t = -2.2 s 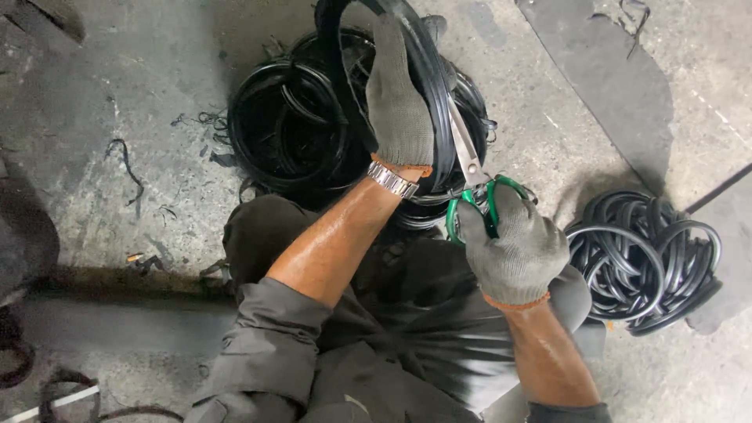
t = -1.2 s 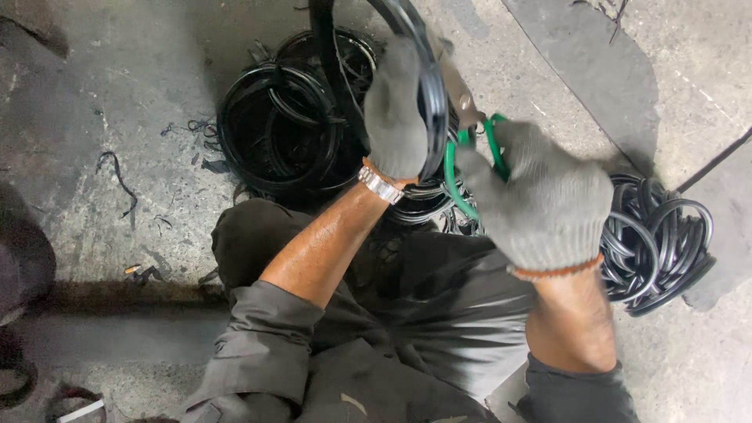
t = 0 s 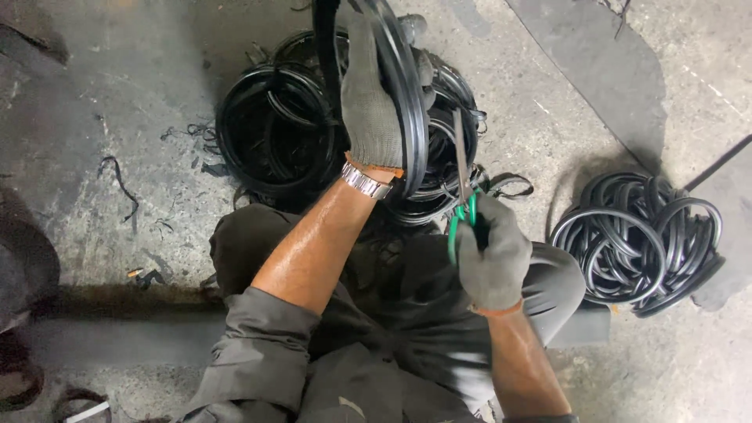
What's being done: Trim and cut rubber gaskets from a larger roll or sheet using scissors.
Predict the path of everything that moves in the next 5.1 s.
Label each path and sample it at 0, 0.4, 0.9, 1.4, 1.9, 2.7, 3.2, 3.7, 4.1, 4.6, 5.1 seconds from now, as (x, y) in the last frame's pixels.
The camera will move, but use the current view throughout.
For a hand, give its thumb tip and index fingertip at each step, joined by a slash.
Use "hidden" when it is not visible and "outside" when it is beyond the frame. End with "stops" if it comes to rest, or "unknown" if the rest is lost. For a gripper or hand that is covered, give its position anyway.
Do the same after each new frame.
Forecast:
black rubber gasket ring: (402, 88) (396, 89) (395, 91) (399, 92) (398, 91) (401, 92) (419, 89) (420, 91) (414, 92) (422, 88) (442, 86)
green-handled scissors: (464, 192) (449, 205) (450, 197) (449, 198) (451, 200) (452, 193) (464, 162) (463, 190) (457, 187) (468, 163) (480, 133)
left hand: (361, 26)/(417, 35) (345, 33)/(395, 32) (351, 34)/(394, 35) (355, 40)/(405, 50) (375, 59)/(404, 69) (387, 62)/(408, 70) (380, 63)/(410, 52) (418, 65)/(414, 31) (377, 49)/(421, 34) (399, 81)/(419, 59) (414, 69)/(447, 62)
right hand: (460, 221)/(471, 202) (446, 226)/(470, 206) (440, 215)/(468, 198) (438, 220)/(467, 202) (441, 221)/(469, 202) (443, 213)/(474, 196) (452, 193)/(480, 174) (457, 213)/(481, 193) (446, 211)/(478, 191) (455, 186)/(485, 171) (452, 158)/(485, 136)

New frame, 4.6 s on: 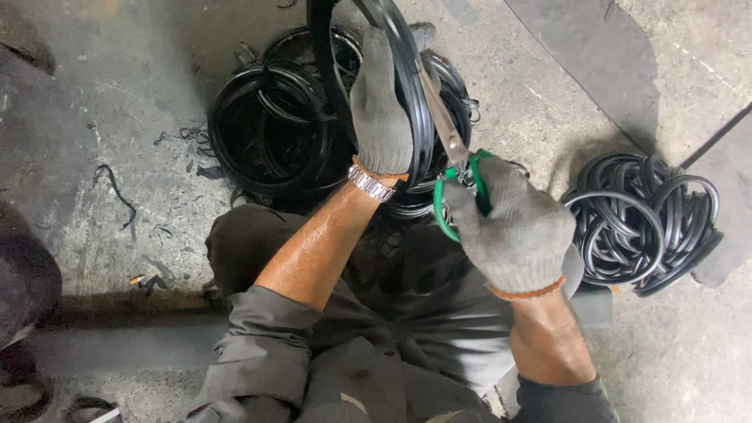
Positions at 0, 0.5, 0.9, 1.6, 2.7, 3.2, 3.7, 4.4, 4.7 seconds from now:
black rubber gasket ring: (409, 82) (427, 80) (405, 97) (392, 95) (384, 90) (385, 91) (386, 90) (401, 90) (402, 90)
green-handled scissors: (457, 156) (468, 125) (432, 166) (435, 198) (440, 195) (438, 190) (437, 182) (469, 130) (447, 186)
left hand: (384, 77)/(404, 53) (397, 63)/(431, 54) (363, 21)/(424, 34) (336, 18)/(384, 33) (327, 27)/(373, 37) (333, 31)/(376, 37) (334, 31)/(378, 38) (391, 49)/(400, 36) (362, 35)/(403, 27)
right hand: (445, 180)/(475, 163) (441, 152)/(473, 128) (412, 203)/(436, 176) (434, 220)/(454, 199) (433, 218)/(459, 195) (426, 215)/(460, 194) (427, 211)/(460, 190) (450, 165)/(476, 146) (439, 204)/(467, 181)

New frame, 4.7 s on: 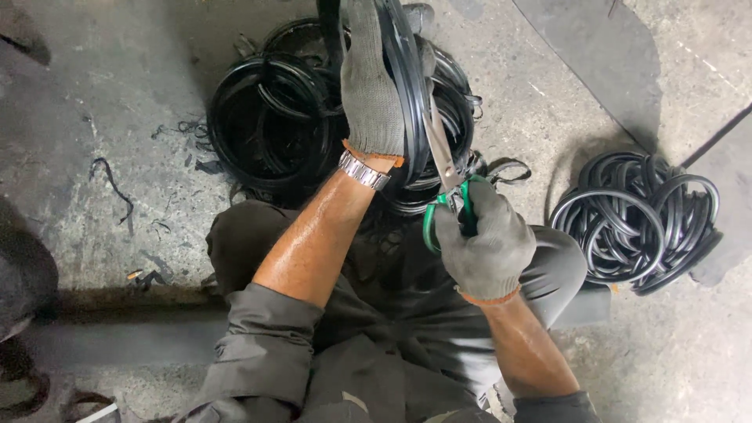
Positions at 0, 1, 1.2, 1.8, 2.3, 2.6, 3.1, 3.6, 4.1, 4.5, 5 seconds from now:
black rubber gasket ring: (407, 85) (417, 79) (422, 84) (412, 84) (407, 83) (410, 83) (410, 80) (405, 82) (411, 80) (414, 79) (410, 88)
green-handled scissors: (451, 183) (465, 139) (492, 120) (461, 194) (450, 194) (455, 175) (459, 164) (452, 190) (456, 158) (464, 130) (474, 171)
left hand: (366, 27)/(408, 20) (405, 67)/(419, 45) (413, 51)/(433, 47) (372, 28)/(426, 47) (370, 29)/(421, 48) (378, 41)/(423, 52) (376, 38)/(413, 37) (423, 69)/(410, 57) (374, 39)/(413, 49) (389, 47)/(417, 46) (378, 15)/(429, 19)
right hand: (443, 202)/(472, 178) (454, 171)/(479, 149) (472, 148)/(497, 133) (460, 216)/(481, 196) (441, 218)/(474, 199) (444, 199)/(476, 181) (451, 195)/(475, 180) (439, 215)/(469, 198) (445, 185)/(476, 164) (463, 153)/(489, 138) (474, 197)/(479, 185)

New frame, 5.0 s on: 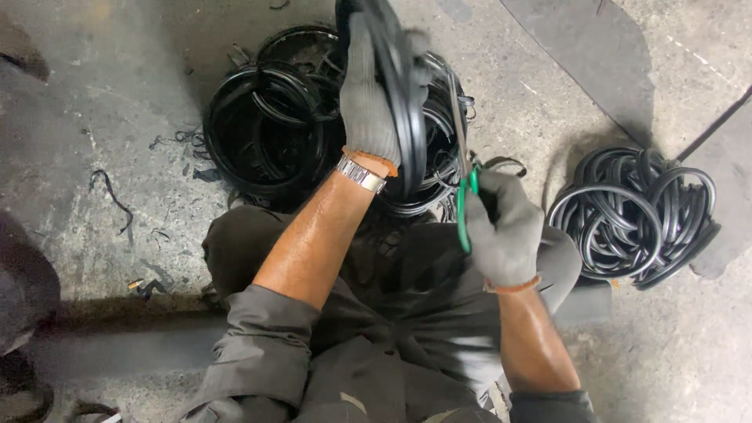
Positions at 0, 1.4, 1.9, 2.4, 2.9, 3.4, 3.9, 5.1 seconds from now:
black rubber gasket ring: (399, 92) (401, 85) (427, 95) (421, 93) (406, 92) (402, 93) (409, 89) (401, 94)
green-handled scissors: (465, 170) (447, 172) (482, 126) (470, 196) (451, 204) (448, 191) (452, 173) (462, 205)
left hand: (365, 22)/(415, 24) (359, 45)/(405, 47) (409, 54)/(448, 58) (393, 42)/(437, 66) (374, 40)/(415, 56) (364, 40)/(413, 47) (367, 54)/(409, 47) (360, 43)/(408, 51)
right hand: (467, 196)/(471, 184) (432, 200)/(465, 183) (483, 152)/(503, 145) (474, 215)/(479, 204) (452, 227)/(470, 209) (439, 218)/(468, 198) (441, 200)/(471, 181) (465, 232)/(480, 214)

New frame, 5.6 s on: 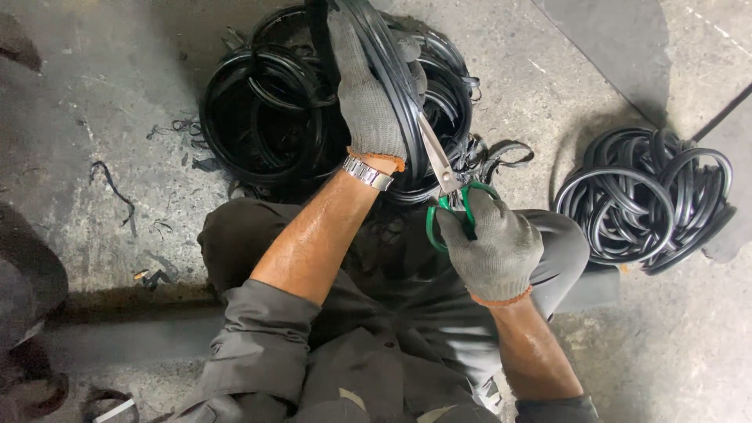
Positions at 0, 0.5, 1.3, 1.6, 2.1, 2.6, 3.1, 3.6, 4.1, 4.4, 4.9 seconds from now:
black rubber gasket ring: (395, 82) (402, 79) (409, 84) (406, 85) (394, 86) (395, 87) (401, 85) (417, 82) (426, 94) (407, 88) (389, 89)
green-handled scissors: (449, 183) (451, 164) (468, 186) (452, 192) (446, 185) (447, 179) (448, 173) (463, 147) (477, 181) (455, 197) (446, 189)
left hand: (367, 58)/(397, 62) (353, 49)/(403, 59) (370, 33)/(430, 47) (367, 16)/(401, 33) (365, 47)/(396, 57) (360, 57)/(387, 62) (384, 57)/(406, 60) (389, 52)/(424, 63) (395, 37)/(440, 34) (364, 19)/(425, 45) (342, 45)/(384, 58)
right hand: (439, 212)/(469, 191) (440, 197)/(476, 182) (471, 208)/(481, 196) (448, 217)/(474, 198) (437, 215)/(467, 193) (437, 207)/(468, 193) (439, 205)/(472, 198) (456, 186)/(479, 162) (480, 205)/(485, 188) (454, 220)/(481, 201) (435, 218)/(466, 202)

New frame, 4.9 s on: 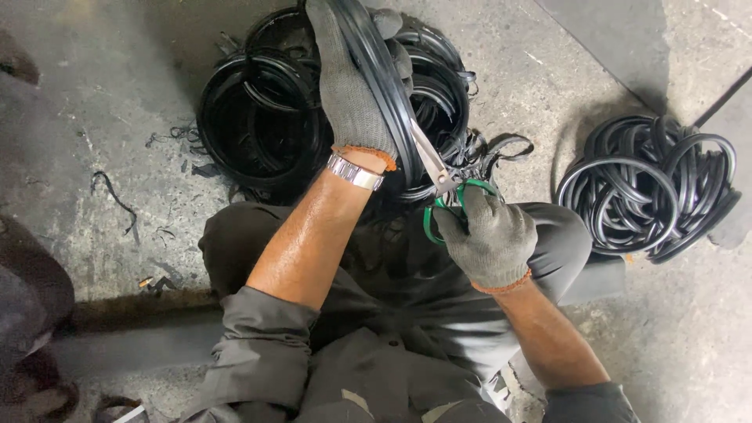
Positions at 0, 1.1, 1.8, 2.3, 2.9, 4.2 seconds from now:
black rubber gasket ring: (383, 82) (392, 78) (410, 76) (414, 75) (394, 80) (368, 86)
green-handled scissors: (444, 182) (446, 166) (464, 148) (467, 101) (422, 135) (431, 185)
left hand: (334, 39)/(378, 51) (396, 76)/(401, 80) (385, 53)/(412, 57) (373, 42)/(420, 55) (365, 33)/(411, 20) (281, 16)/(346, 20)
right hand: (434, 212)/(465, 195) (434, 197)/(468, 182) (454, 184)/(486, 174) (455, 134)/(478, 121) (411, 175)/(429, 149) (427, 206)/(451, 183)

